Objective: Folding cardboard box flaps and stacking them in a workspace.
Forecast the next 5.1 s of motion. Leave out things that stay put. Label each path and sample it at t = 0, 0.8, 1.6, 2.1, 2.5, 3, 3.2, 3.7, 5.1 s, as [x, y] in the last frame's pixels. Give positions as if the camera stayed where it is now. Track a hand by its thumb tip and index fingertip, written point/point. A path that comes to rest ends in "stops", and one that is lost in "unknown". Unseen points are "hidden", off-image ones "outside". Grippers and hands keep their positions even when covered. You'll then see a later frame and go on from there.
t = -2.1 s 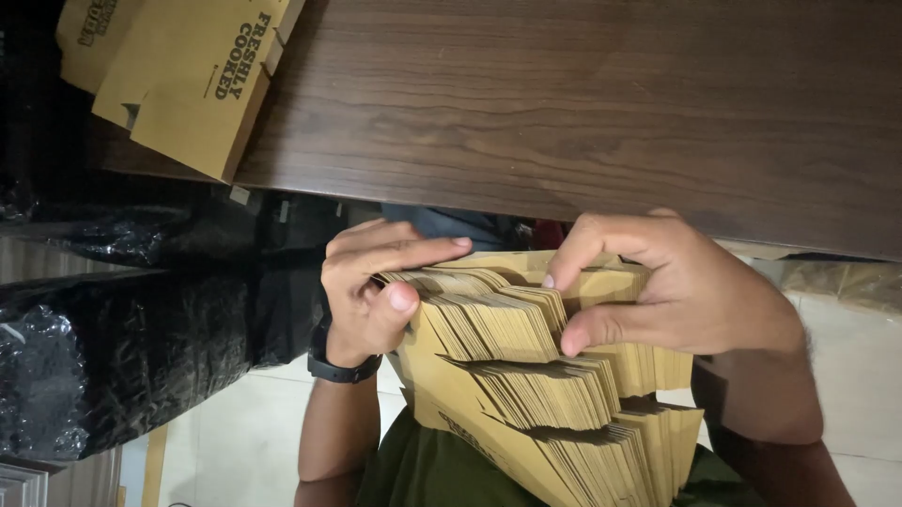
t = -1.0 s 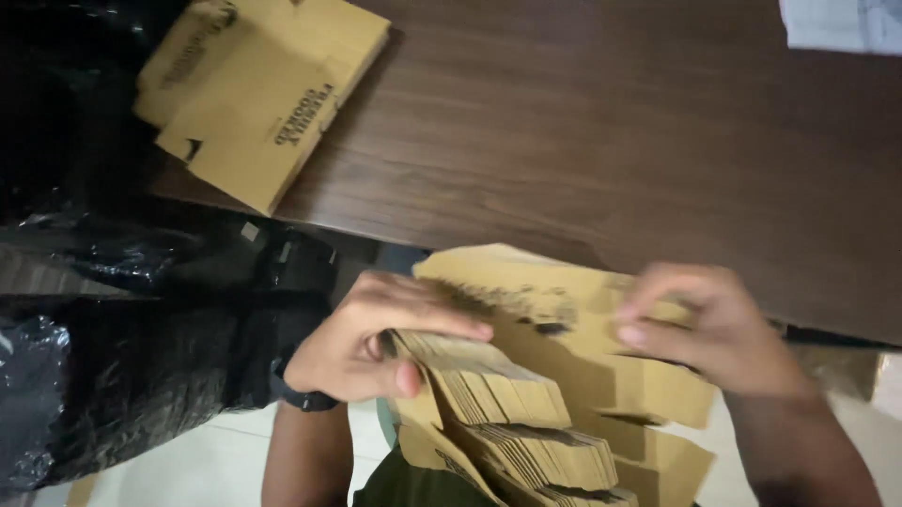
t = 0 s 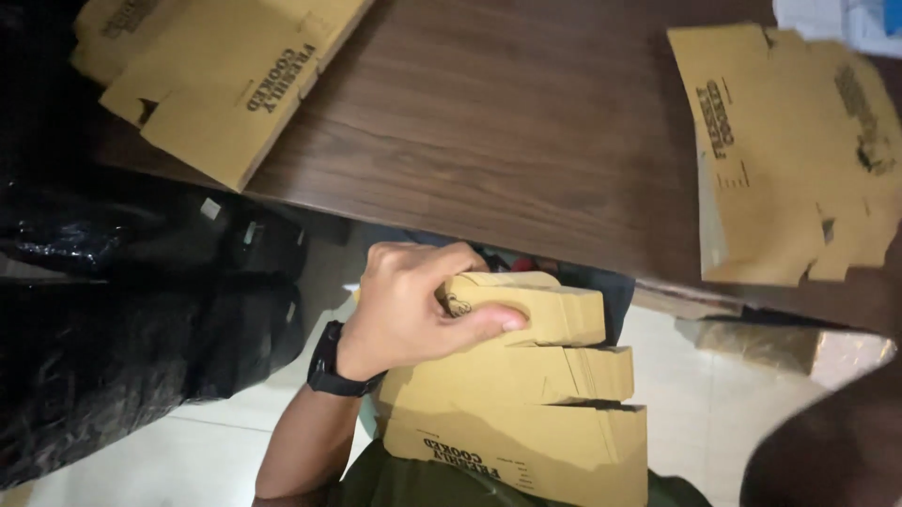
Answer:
thick bundle of flat brown cardboard box blanks: [514, 394] [477, 402] [487, 396] [489, 394] [490, 393] [492, 394] [505, 389] [521, 407] [543, 393]
left hand: [523, 321]/[470, 287] [400, 326]/[417, 307] [405, 334]/[425, 314] [408, 335]/[420, 313] [406, 337]/[419, 312] [406, 339]/[419, 314] [414, 349]/[459, 276] [465, 363]/[488, 293] [450, 372]/[486, 302]
right hand: [891, 214]/[880, 207] [536, 385]/[487, 321] [549, 390]/[488, 321] [549, 385]/[507, 320] [543, 385]/[513, 325] [546, 387]/[512, 322] [544, 337]/[528, 298] [579, 386]/[564, 319] [596, 391]/[569, 326]

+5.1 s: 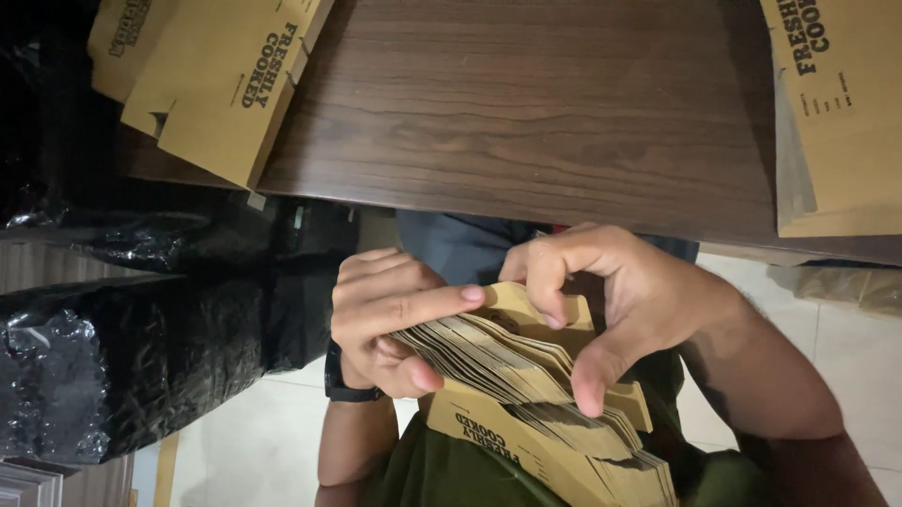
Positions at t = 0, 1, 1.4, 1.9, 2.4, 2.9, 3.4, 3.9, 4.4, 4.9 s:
thick bundle of flat brown cardboard box blanks: [536, 401] [540, 399] [542, 400] [541, 402] [540, 408] [536, 410] [533, 413] [527, 416] [532, 417] [547, 426]
left hand: [428, 382]/[479, 295] [434, 380]/[485, 296] [437, 382]/[486, 295] [438, 385]/[488, 297] [437, 392]/[486, 299] [434, 388]/[484, 300] [447, 384]/[494, 299] [442, 392]/[486, 302] [437, 386]/[482, 296] [470, 385]/[518, 296]
right hand: [594, 404]/[573, 320] [603, 410]/[580, 321] [601, 404]/[580, 321] [598, 389]/[581, 325] [599, 391]/[581, 327] [591, 383]/[547, 338] [623, 434]/[575, 340] [579, 413]/[562, 344] [565, 383]/[551, 335] [598, 423]/[595, 345]

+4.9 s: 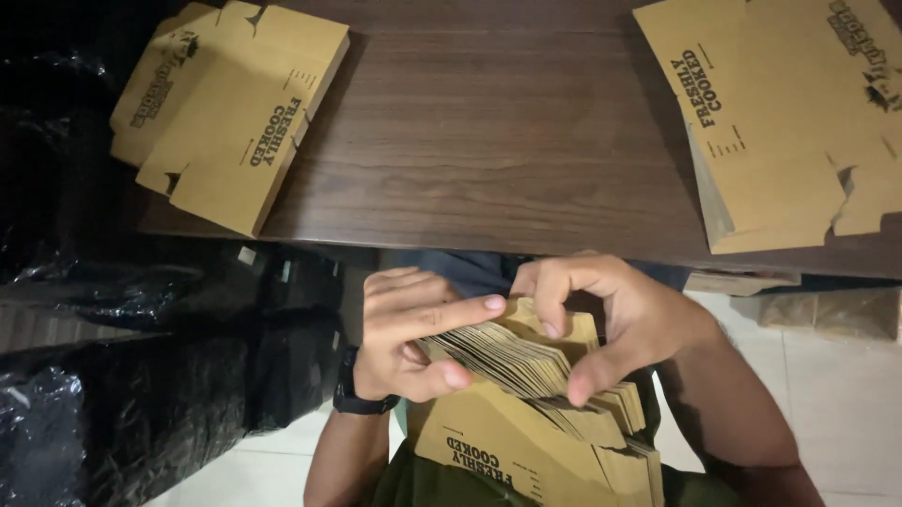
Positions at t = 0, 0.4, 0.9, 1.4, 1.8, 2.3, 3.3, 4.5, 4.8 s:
left hand: [465, 378]/[500, 303] [453, 380]/[494, 306] [451, 383]/[492, 313] [459, 387]/[499, 316] [457, 390]/[501, 317] [466, 390]/[504, 316] [460, 399]/[502, 320] [457, 400]/[503, 323] [453, 403]/[500, 325]
right hand: [574, 398]/[566, 336] [569, 398]/[558, 341] [569, 404]/[558, 346] [580, 407]/[566, 353] [579, 406]/[565, 355] [582, 435]/[565, 362] [562, 379]/[567, 373] [567, 387]/[542, 368] [570, 380]/[546, 335]

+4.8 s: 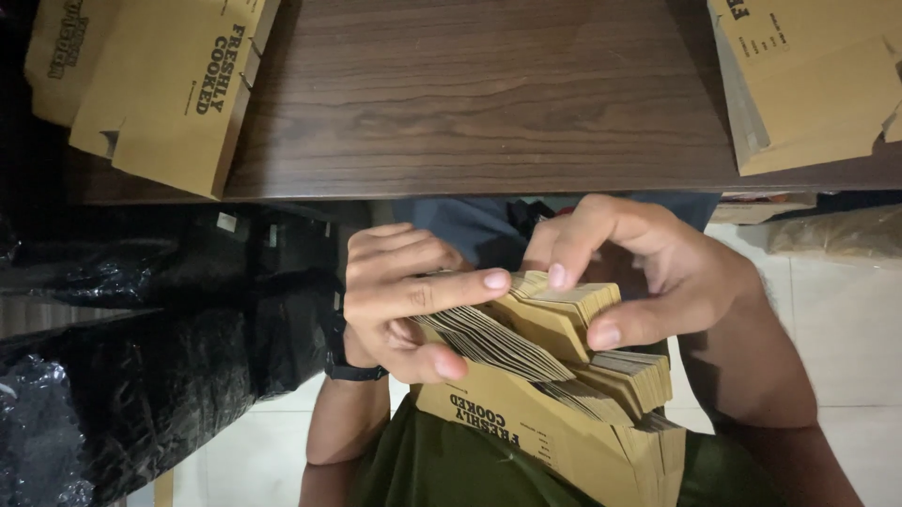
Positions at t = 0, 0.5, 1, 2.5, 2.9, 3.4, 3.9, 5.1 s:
left hand: [456, 372]/[505, 278] [459, 374]/[509, 285] [466, 370]/[509, 280] [466, 376]/[514, 283] [465, 376]/[512, 285] [463, 384]/[511, 293] [477, 382]/[521, 290] [475, 379]/[522, 289]
right hand: [591, 335]/[561, 286] [587, 328]/[558, 293] [575, 388]/[584, 320] [577, 374]/[577, 322] [577, 367]/[575, 324] [574, 365]/[574, 326] [586, 384]/[562, 325] [569, 332]/[556, 311]

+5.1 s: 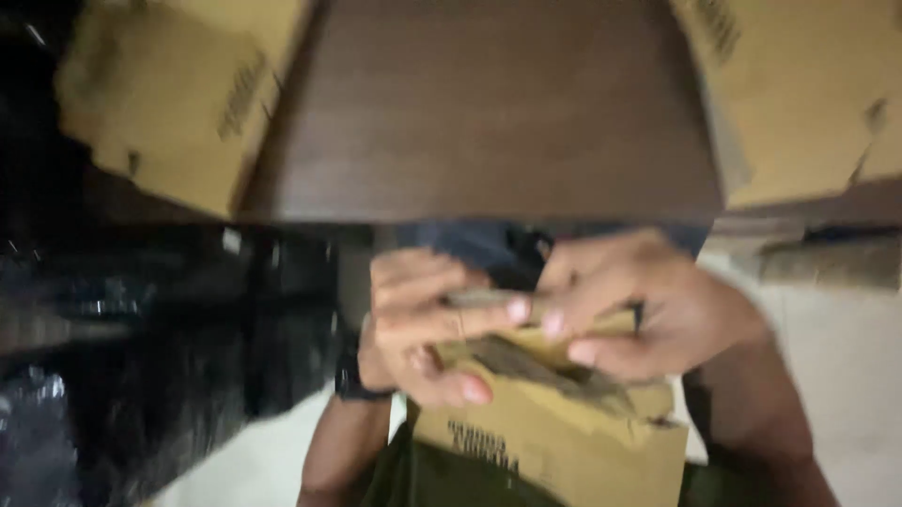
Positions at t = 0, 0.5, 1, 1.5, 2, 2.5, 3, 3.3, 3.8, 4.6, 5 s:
left hand: [480, 398]/[525, 313] [496, 386]/[528, 299] [475, 396]/[521, 306] [476, 395]/[524, 305] [477, 402]/[524, 311] [473, 403]/[524, 311] [474, 404]/[524, 312] [474, 405]/[522, 307] [481, 405]/[519, 301] [491, 415]/[528, 303] [496, 420]/[522, 295]
right hand: [569, 355]/[556, 333] [573, 407]/[577, 338] [563, 385]/[571, 339] [561, 385]/[566, 342] [565, 381]/[572, 345] [562, 379]/[569, 343] [565, 372]/[570, 344] [568, 371]/[548, 348] [573, 377]/[550, 356] [582, 379]/[566, 369] [587, 387]/[569, 362]

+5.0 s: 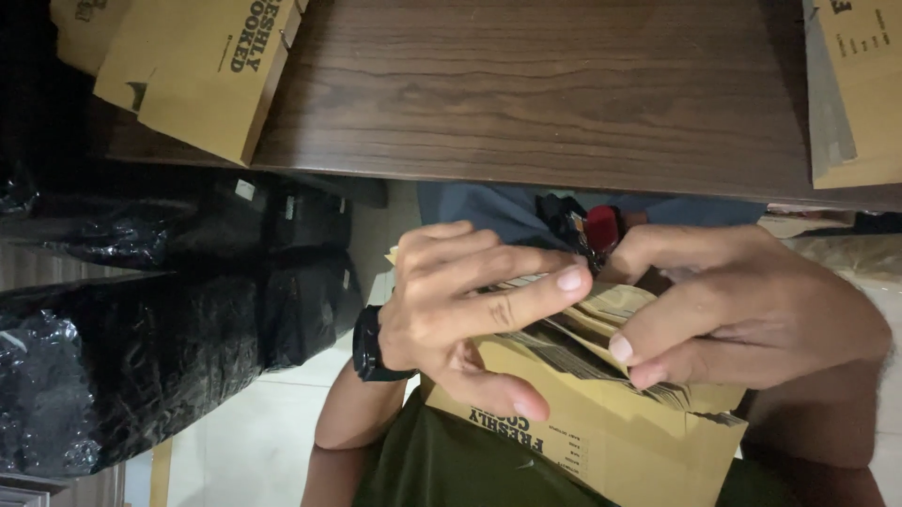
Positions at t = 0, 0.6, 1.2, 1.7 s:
thick bundle of flat brown cardboard box blanks: [589, 394] [596, 400] [610, 402] [603, 410]
left hand: [542, 419]/[584, 280] [526, 425]/[589, 331] [527, 429]/[594, 343] [533, 424]/[593, 346]
right hand: [641, 385]/[627, 358] [635, 371]/[611, 348] [634, 376]/[619, 360] [632, 334]/[612, 339]

